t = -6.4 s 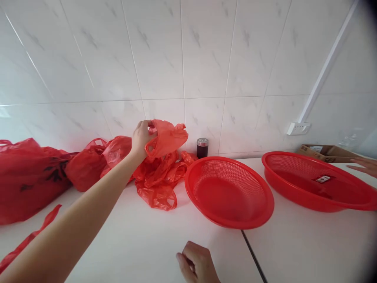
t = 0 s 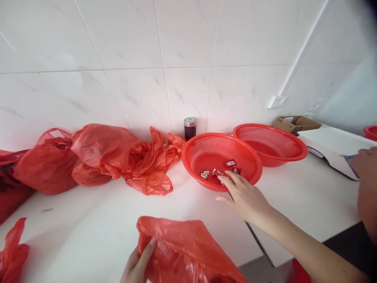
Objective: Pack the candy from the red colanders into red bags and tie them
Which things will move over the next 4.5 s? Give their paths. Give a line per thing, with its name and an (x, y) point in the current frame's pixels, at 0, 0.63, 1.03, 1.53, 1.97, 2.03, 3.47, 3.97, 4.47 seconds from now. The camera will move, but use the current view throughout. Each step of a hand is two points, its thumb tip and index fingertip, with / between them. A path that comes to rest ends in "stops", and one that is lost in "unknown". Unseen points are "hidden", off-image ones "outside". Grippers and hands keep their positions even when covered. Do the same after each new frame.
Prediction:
red plastic bag: (186, 252) (173, 221) (183, 241) (188, 245) (198, 232) (199, 235) (200, 229) hidden hidden
handful of candy packets: (233, 167) (233, 167) (233, 167) (233, 167) (233, 167) (233, 167) (233, 167) (214, 178) (234, 177)
left hand: (153, 233)/(157, 232) (127, 217)/(128, 213) (166, 215)/(167, 206) (147, 233)/(153, 215) (166, 240)/(165, 219) (165, 240)/(164, 219) (165, 240)/(165, 230) unknown
right hand: (221, 195)/(219, 179) (211, 220)/(196, 206) (182, 272)/(174, 240) (202, 199)/(190, 187) (214, 183)/(208, 180) (216, 181)/(211, 180) (232, 188)/(218, 174) (215, 186)/(206, 180) (231, 186)/(227, 176)

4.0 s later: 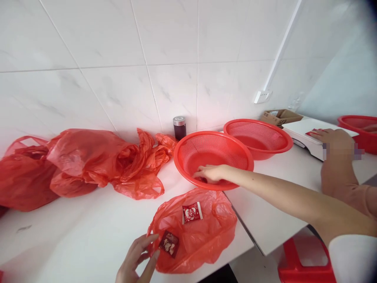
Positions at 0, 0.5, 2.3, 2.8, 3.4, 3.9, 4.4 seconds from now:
red plastic bag: hidden hidden (111, 274) outside (132, 237) (127, 249) (124, 265)
handful of candy packets: (202, 178) (222, 174) hidden hidden hidden hidden hidden
right hand: (207, 184)/(198, 179) (222, 182)/(218, 173) (201, 165)/(197, 162) (90, 225)/(72, 224) (174, 241)/(165, 248) (168, 219)/(158, 205) (141, 271)/(144, 262)

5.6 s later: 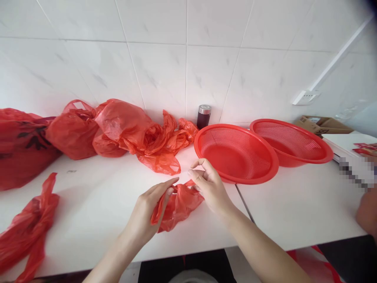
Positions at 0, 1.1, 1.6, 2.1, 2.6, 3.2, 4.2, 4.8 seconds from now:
red plastic bag: (177, 204) (174, 211) (178, 204) (179, 209) (180, 212) (181, 218) (188, 215) hidden
left hand: (169, 191)/(178, 180) (156, 202)/(161, 197) (153, 197)/(162, 190) (172, 192)/(175, 189) (174, 192)/(172, 204) (165, 206)/(173, 210) (179, 202)/(184, 198) unknown
right hand: (190, 170)/(192, 171) (196, 196)/(197, 197) (202, 191)/(206, 194) (190, 192)/(192, 183) (190, 192)/(192, 194) (202, 186)/(203, 196) (216, 186)/(214, 190) (211, 190)/(210, 194)

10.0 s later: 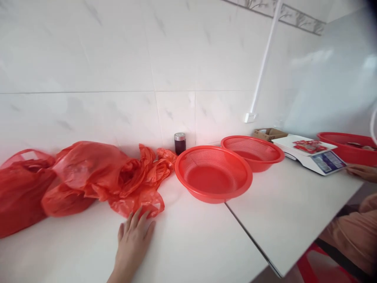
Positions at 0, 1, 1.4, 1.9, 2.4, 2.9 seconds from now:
crumpled red plastic bag: (138, 200) (140, 199) (143, 197) (150, 201) (150, 206) (149, 206)
pale red plastic bag: (91, 167) (91, 167) (91, 167) (91, 167) (91, 167) (107, 168)
left hand: (149, 222)/(148, 212) (146, 222)/(146, 220) (145, 221)/(146, 221) outside (107, 202)/(94, 182) (92, 173)/(90, 169)

